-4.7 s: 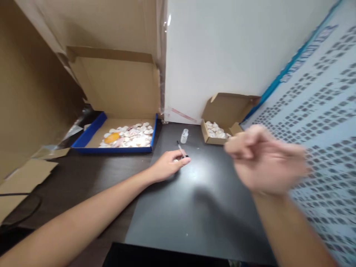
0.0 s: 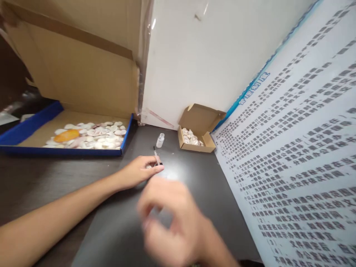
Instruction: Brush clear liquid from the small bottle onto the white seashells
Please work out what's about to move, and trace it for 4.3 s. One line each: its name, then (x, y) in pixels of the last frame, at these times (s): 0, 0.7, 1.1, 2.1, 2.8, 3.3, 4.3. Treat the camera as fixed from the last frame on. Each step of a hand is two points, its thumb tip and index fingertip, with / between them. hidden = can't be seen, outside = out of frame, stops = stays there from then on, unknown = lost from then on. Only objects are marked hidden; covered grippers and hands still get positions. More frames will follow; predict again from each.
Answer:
black-capped brush applicator: (157, 156) (164, 153) (167, 157) (167, 157) (165, 159) (169, 157) (168, 160)
small white seashell: hidden (149, 167) (153, 158) (154, 156) (155, 157) (156, 158) (155, 161)
left hand: (163, 167)/(157, 173) (156, 161)/(157, 163) (157, 161)/(156, 153) (157, 161)/(153, 159) (159, 161)/(154, 161) (159, 163)/(154, 163) (160, 164)/(154, 166)
right hand: (154, 197)/(155, 202) (167, 162)/(167, 157) (173, 158)/(170, 156) (171, 159)/(171, 156) (169, 161)/(169, 158) (172, 160)/(171, 157) (172, 161)/(174, 158)

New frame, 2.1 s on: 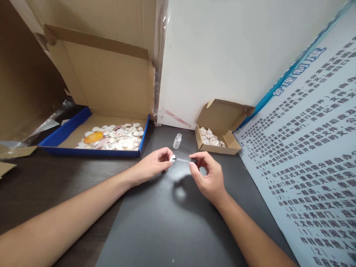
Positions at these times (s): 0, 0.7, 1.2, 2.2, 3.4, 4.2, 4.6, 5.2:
small white seashell: (172, 158) (174, 160) (174, 161) (174, 164) stops
left hand: (175, 164)/(171, 162) (178, 164)/(173, 164) (178, 166)/(172, 166) (179, 167)/(172, 169) stops

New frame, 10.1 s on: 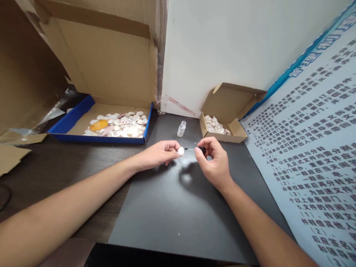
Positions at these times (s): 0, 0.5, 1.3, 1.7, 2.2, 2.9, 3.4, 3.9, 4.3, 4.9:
left hand: (185, 155)/(180, 156) (185, 154)/(180, 156) (182, 156)/(178, 154) (183, 154)/(178, 154) (183, 151)/(180, 152) (183, 152)/(178, 153) (180, 151)/(177, 151) (179, 152)/(176, 151) (179, 151)/(176, 151) (180, 149)/(178, 149)
right hand: (197, 150)/(200, 149) (199, 149)/(200, 148) (195, 151)/(197, 150) (197, 150)/(198, 150) (200, 147)/(201, 147) (204, 146)/(200, 145) (197, 150)/(197, 151) stops

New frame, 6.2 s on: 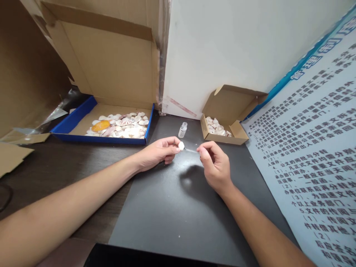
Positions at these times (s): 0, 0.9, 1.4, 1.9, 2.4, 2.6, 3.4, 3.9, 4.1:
left hand: (184, 150)/(181, 150) (181, 148)/(179, 150) (179, 145)/(177, 147) (180, 145)/(177, 145) (181, 145)/(177, 146) (181, 145)/(176, 146) (181, 147)/(179, 149) (178, 151)/(177, 150) (177, 151)/(176, 151)

